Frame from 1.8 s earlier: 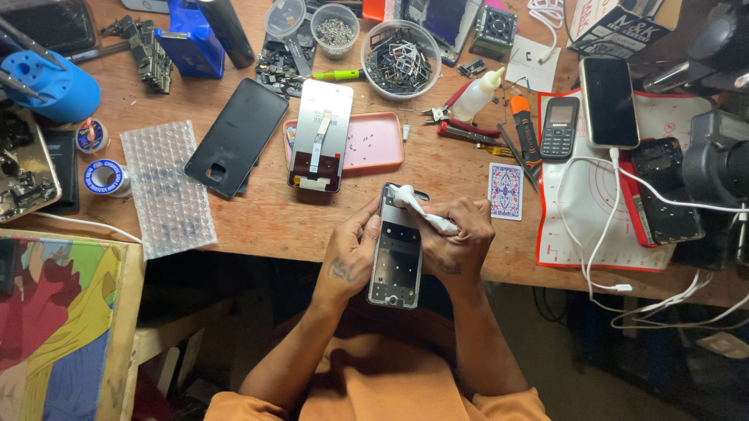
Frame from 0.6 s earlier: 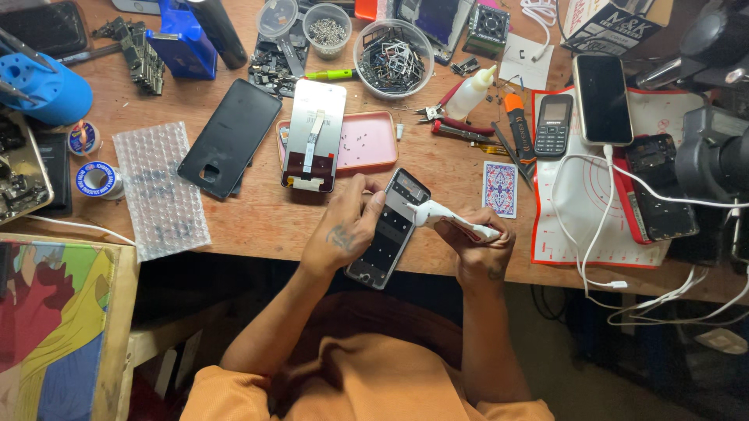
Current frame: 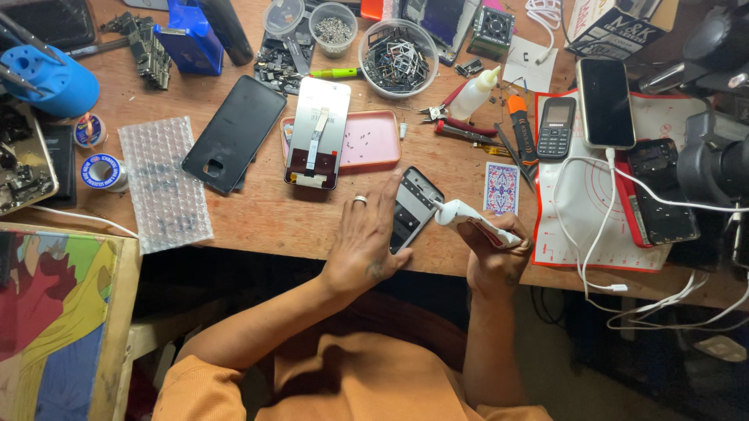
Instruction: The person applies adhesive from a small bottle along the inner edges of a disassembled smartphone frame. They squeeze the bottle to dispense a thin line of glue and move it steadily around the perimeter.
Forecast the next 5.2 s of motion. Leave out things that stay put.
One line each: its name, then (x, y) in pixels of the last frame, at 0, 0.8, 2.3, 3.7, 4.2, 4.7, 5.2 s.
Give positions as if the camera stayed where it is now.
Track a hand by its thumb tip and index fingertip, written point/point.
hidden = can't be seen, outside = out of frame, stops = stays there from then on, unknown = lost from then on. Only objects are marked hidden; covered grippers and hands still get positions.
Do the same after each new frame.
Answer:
white glue tube: (475, 220) (478, 217) (403, 213) (398, 211) (397, 212) (396, 207) (398, 206)
left hand: (407, 255)/(395, 166) (379, 296)/(337, 209) (362, 249)/(322, 173) stops
right hand: (463, 229)/(484, 233) (469, 225)/(491, 233) (388, 220)/(397, 211) (382, 217)/(394, 208) (382, 217)/(394, 208) (382, 212)/(396, 205) (384, 211)/(397, 204)

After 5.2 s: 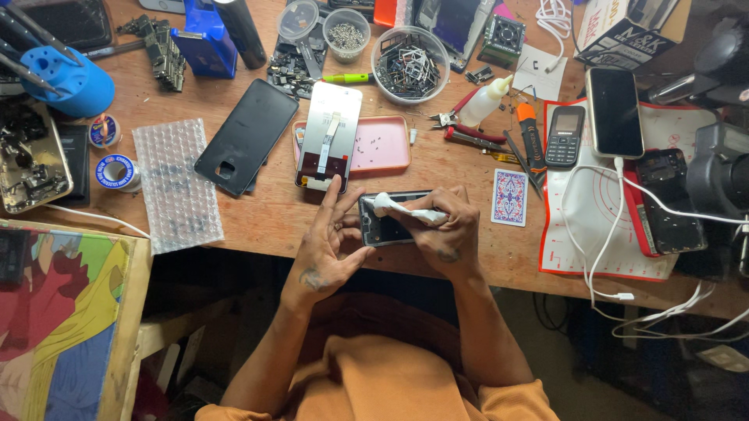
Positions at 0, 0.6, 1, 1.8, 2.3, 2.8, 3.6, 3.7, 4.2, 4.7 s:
white glue tube: (406, 209) (405, 211) (404, 212) (403, 214) (400, 221) (397, 226) (396, 229) (398, 229) stops
right hand: (392, 214)/(406, 207) (392, 215)/(402, 208) (391, 216)/(400, 208) (389, 217)/(398, 209) (390, 222)/(396, 216) (391, 229)/(397, 226) (392, 231)/(400, 234) (395, 230)/(401, 234) (393, 232)/(400, 235) (401, 231)/(404, 231)

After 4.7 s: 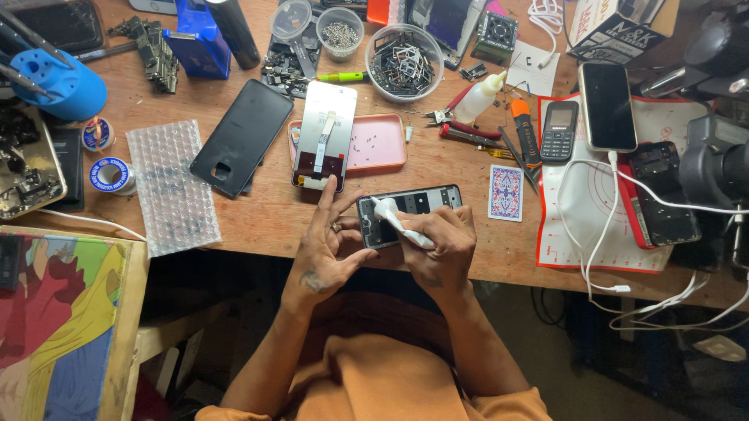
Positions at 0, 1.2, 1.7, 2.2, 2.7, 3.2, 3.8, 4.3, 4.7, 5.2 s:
white glue tube: (401, 226) (410, 225) (409, 225) (414, 223) (416, 223) (421, 222) (418, 222) (423, 220) stops
right hand: (399, 226)/(403, 226) (404, 223)/(410, 222) (401, 223)/(409, 222) (407, 221)/(413, 222) (410, 221)/(415, 221) (415, 220)/(423, 218) (411, 220)/(418, 219) (418, 221)/(423, 219) stops

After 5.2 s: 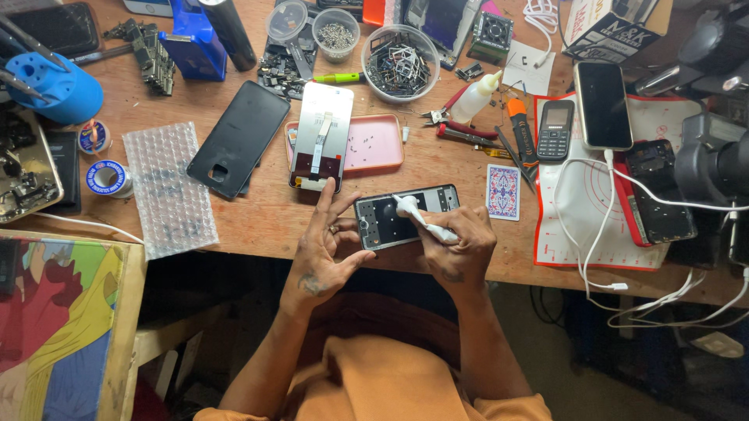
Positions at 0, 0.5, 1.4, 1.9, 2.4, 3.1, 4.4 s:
white glue tube: (424, 222) (430, 221) (433, 220) (436, 219) (438, 219) (435, 220) (454, 216)
right hand: (418, 222)/(423, 221) (423, 220)/(432, 223) (428, 221)/(437, 223) (427, 218)/(437, 221) (427, 218)/(437, 220) (427, 218)/(437, 221) (442, 214)/(455, 220)

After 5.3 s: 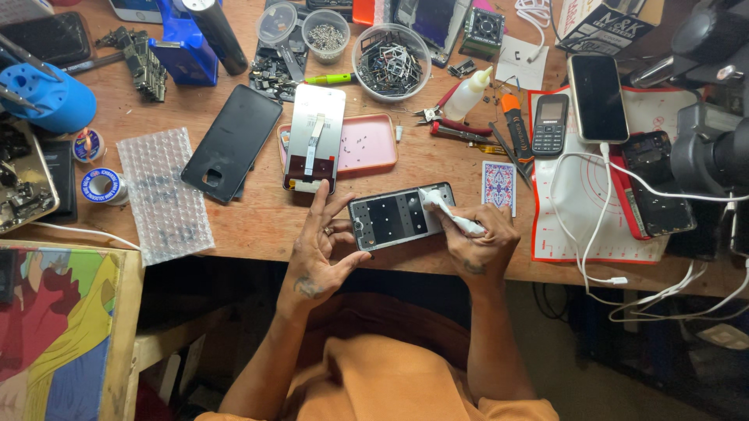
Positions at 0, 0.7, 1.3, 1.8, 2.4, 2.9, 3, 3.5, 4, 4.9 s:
white glue tube: (452, 214) (454, 214) (453, 214) (462, 213) stops
right hand: (436, 209)/(455, 221) (439, 209)/(456, 222) (437, 211)/(451, 216) (442, 205)/(465, 225) (445, 205)/(467, 221) (442, 205)/(464, 223) (444, 206)/(464, 220) (446, 205)/(470, 223) (452, 206)/(471, 218) (446, 205)/(468, 217)

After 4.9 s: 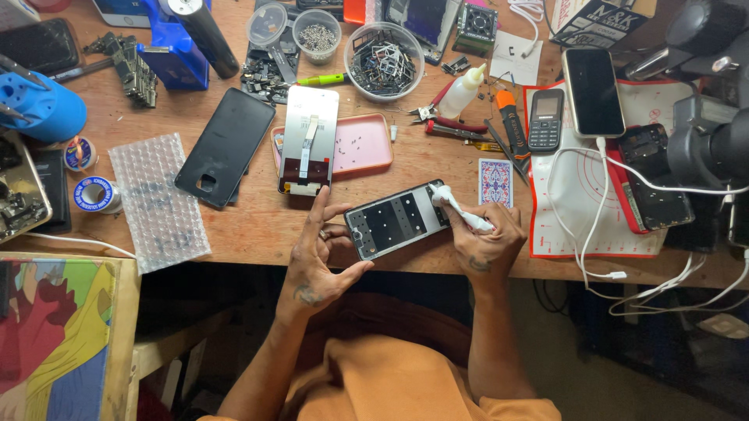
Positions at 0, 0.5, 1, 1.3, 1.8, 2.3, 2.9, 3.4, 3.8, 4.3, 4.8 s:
white glue tube: (461, 210) (461, 210) (464, 210) (467, 210) (467, 209) (468, 208) (468, 207) (478, 210) (473, 210) stops
left hand: (373, 267)/(324, 186) (374, 267)/(325, 186) (373, 268)/(326, 187) (374, 269)/(327, 188) (374, 269)/(327, 188) (376, 270)/(328, 189) (377, 271)/(329, 191) (377, 272)/(329, 192) (382, 279)/(337, 196) (391, 288)/(351, 211) (392, 288)/(351, 212)
right hand: (441, 205)/(463, 216) (442, 205)/(462, 218) (443, 204)/(466, 219) (448, 202)/(468, 215) (448, 202)/(469, 215) (449, 202)/(468, 216) (451, 202)/(470, 213) (460, 204)/(479, 213) (456, 204)/(476, 212) (451, 205)/(470, 213) (450, 205)/(469, 212)

